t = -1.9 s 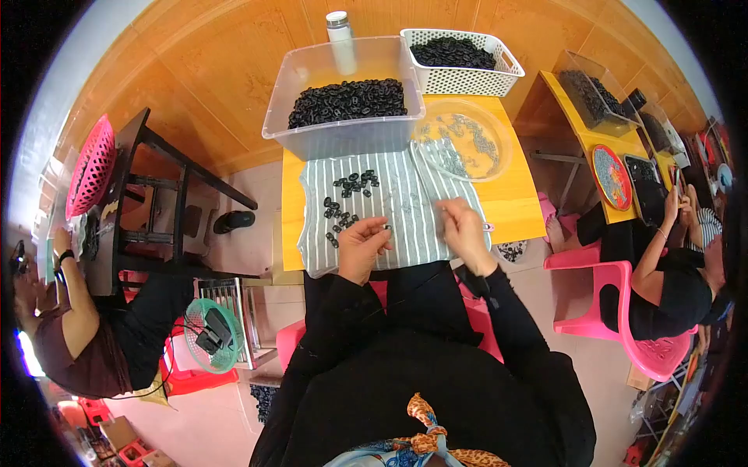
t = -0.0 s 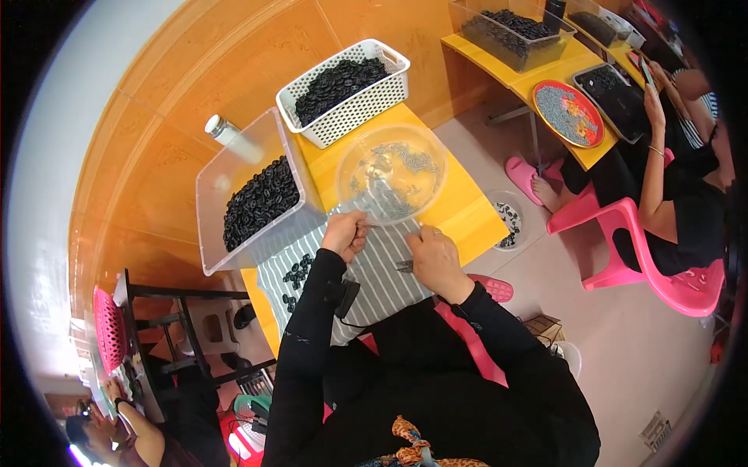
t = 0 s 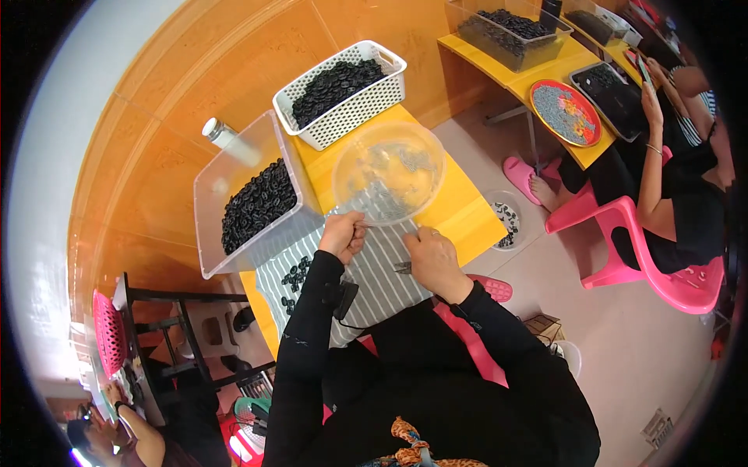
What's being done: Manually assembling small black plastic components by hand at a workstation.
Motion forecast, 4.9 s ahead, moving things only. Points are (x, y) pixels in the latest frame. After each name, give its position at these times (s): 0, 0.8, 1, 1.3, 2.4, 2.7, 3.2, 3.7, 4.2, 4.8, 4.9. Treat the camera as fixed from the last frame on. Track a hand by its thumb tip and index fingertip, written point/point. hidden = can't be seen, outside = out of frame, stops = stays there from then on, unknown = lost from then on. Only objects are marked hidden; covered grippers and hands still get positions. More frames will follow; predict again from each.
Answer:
clear round plastic bowl: (389, 173) (365, 167) (361, 172) (367, 180) stops
small black plastic piece: hidden hidden hidden hidden (341, 315) (347, 310) (338, 320) (339, 319) (337, 335) (352, 341) (351, 342)
left hand: (361, 213)/(360, 225) (342, 213)/(349, 222) (340, 215)/(352, 225) (345, 224)/(355, 235) (336, 318)/(337, 301) (341, 315)/(346, 305) (337, 323)/(337, 318) (337, 323)/(335, 317) (340, 337)/(338, 331) (348, 344)/(350, 335) (348, 346)/(350, 336)
right hand: (418, 251)/(416, 247) (401, 221)/(400, 218) (407, 219)/(406, 218) (422, 225)/(419, 222) (361, 308)/(358, 312) (359, 311)/(355, 312) (348, 322)/(345, 321) (345, 324)/(344, 321) (348, 337)/(346, 336) (361, 338)/(353, 339) (361, 337)/(352, 337)

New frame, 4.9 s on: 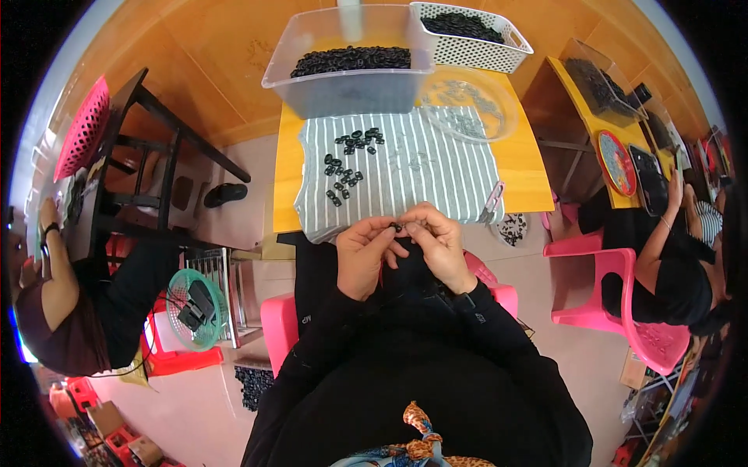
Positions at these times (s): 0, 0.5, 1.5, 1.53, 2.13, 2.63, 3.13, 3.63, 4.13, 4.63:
small black plastic piece: (396, 228) (399, 232) hidden hidden (359, 217) (360, 210) (359, 212) (365, 213) (369, 219) (383, 222)
left hand: (390, 231)/(397, 222) (394, 235)/(400, 225) (379, 239)/(384, 231) (382, 240)/(386, 232) (352, 218)/(357, 211) (357, 214)/(359, 207) (355, 216)/(356, 205) (363, 218)/(364, 205) (367, 222)/(370, 209) (380, 224)/(382, 213)
right hand: (410, 226)/(403, 222) (408, 226)/(404, 215) (396, 232)/(391, 217) (398, 232)/(393, 219) (409, 201)/(405, 188) (374, 154)/(371, 148) (374, 157)/(373, 153) (375, 169)/(371, 163) (399, 198)/(399, 191) (401, 200)/(396, 185)

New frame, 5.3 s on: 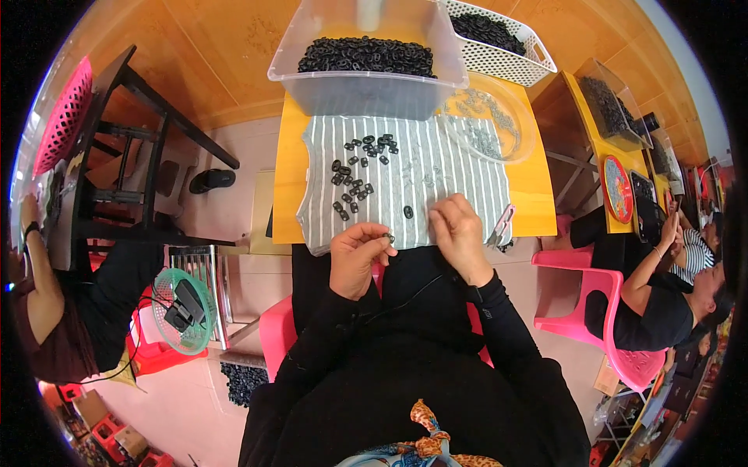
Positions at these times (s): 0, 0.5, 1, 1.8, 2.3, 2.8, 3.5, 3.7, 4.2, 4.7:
small black plastic piece: (389, 238) (388, 238) (396, 241) (400, 242) (401, 246) (403, 242) (408, 240) (406, 242) hidden hidden
small black plastic piece: (408, 211) (399, 218) (403, 228) (402, 233) (402, 238) (402, 237) (409, 237) (406, 240) hidden hidden
left hand: (386, 239)/(388, 231) (384, 240)/(384, 228) (394, 246)/(396, 224) (398, 246)/(399, 227) (400, 250)/(401, 231) (399, 249)/(398, 229) (403, 248)/(405, 231) (403, 249)/(406, 235) (393, 243)/(393, 222) (393, 240)/(396, 228)
right hand: (435, 216)/(436, 210) (408, 224)/(406, 214) (410, 227)/(406, 225) (411, 232)/(408, 230) (410, 238)/(406, 237) (409, 251)/(406, 230) (418, 244)/(411, 229) (417, 246)/(412, 231) (491, 145)/(482, 143) (447, 199)/(444, 197)

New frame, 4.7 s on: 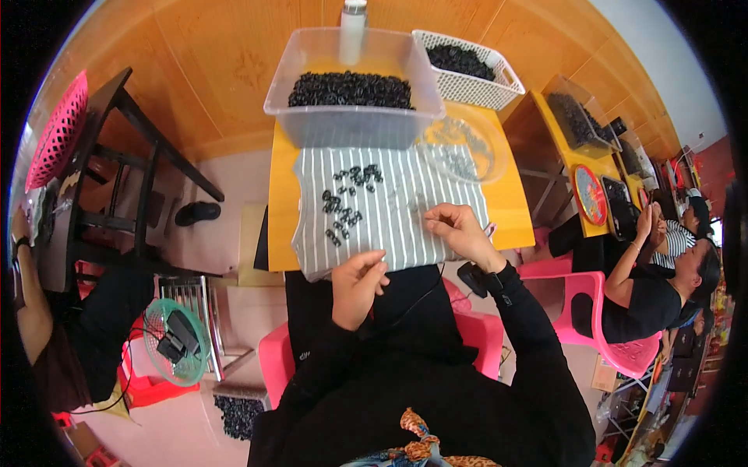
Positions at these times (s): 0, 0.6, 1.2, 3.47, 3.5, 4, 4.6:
small black plastic piece: hidden hidden hidden (389, 262) (389, 262) (377, 258) (372, 259)
left hand: (383, 266)/(384, 254) (380, 271)/(383, 260) (351, 246)/(343, 242) (385, 263)/(387, 253) (385, 263)/(387, 253) (373, 259)/(374, 251) (365, 259)/(368, 254)
right hand: (429, 224)/(426, 223) (417, 215)/(413, 208) (420, 224)/(421, 223) (397, 259)/(393, 253) (397, 260)/(393, 253) (396, 216)/(392, 204) (389, 185)/(389, 180)

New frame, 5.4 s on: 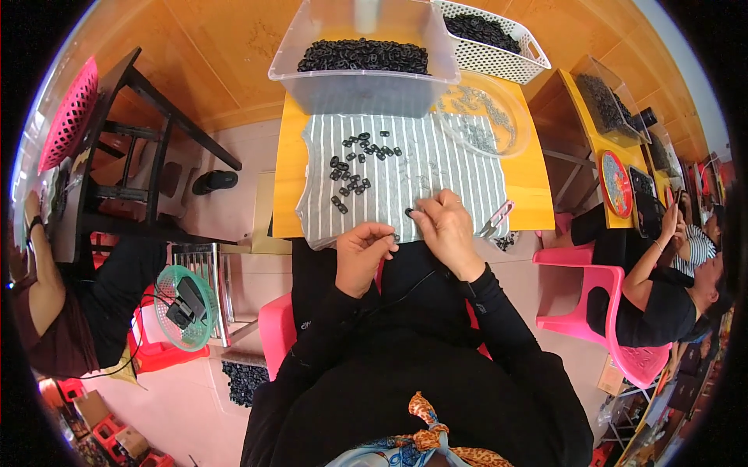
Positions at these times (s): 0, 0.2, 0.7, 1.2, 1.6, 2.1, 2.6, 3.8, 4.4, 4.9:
small black plastic piece: (395, 238) (391, 238) (398, 238) (398, 236) (399, 234) (409, 238) (410, 247) hidden hidden hidden
small black plastic piece: (410, 212) (407, 215) (405, 224) (402, 228) (399, 228) (409, 235) (410, 244) hidden hidden hidden
left hand: (390, 239)/(393, 229) (387, 238)/(389, 226) (397, 241)/(398, 219) (396, 241)/(398, 224) (393, 236)/(395, 220) (402, 245)/(404, 228) (403, 252)/(405, 240) (391, 396)/(428, 392) (344, 445)/(416, 424) (304, 423)/(378, 431)
right hand: (420, 215)/(424, 210) (412, 217)/(414, 210) (412, 223)/(406, 221) (408, 227)/(402, 223) (404, 242)/(402, 229) (413, 246)/(412, 229) (417, 252)/(415, 239) (423, 226)/(419, 220) (415, 235)/(412, 230) (430, 228)/(425, 225)

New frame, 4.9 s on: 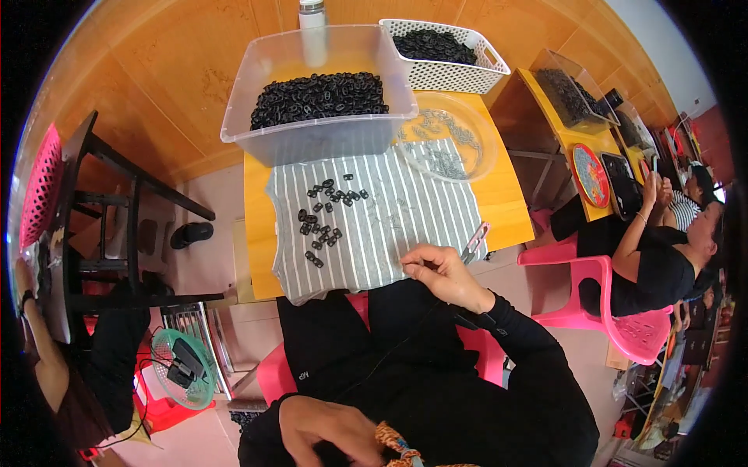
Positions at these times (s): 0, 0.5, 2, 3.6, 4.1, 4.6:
small black plastic piece: hidden hidden (339, 212) (368, 248) stops
left hand: outside (360, 442)/(414, 397) (327, 344)/(352, 327) (349, 299)/(345, 281) unknown
right hand: (409, 268)/(404, 266) (430, 228)/(425, 223) (366, 221)/(362, 221) (400, 220)/(405, 215) (398, 214)/(396, 209) (409, 210)/(403, 205)

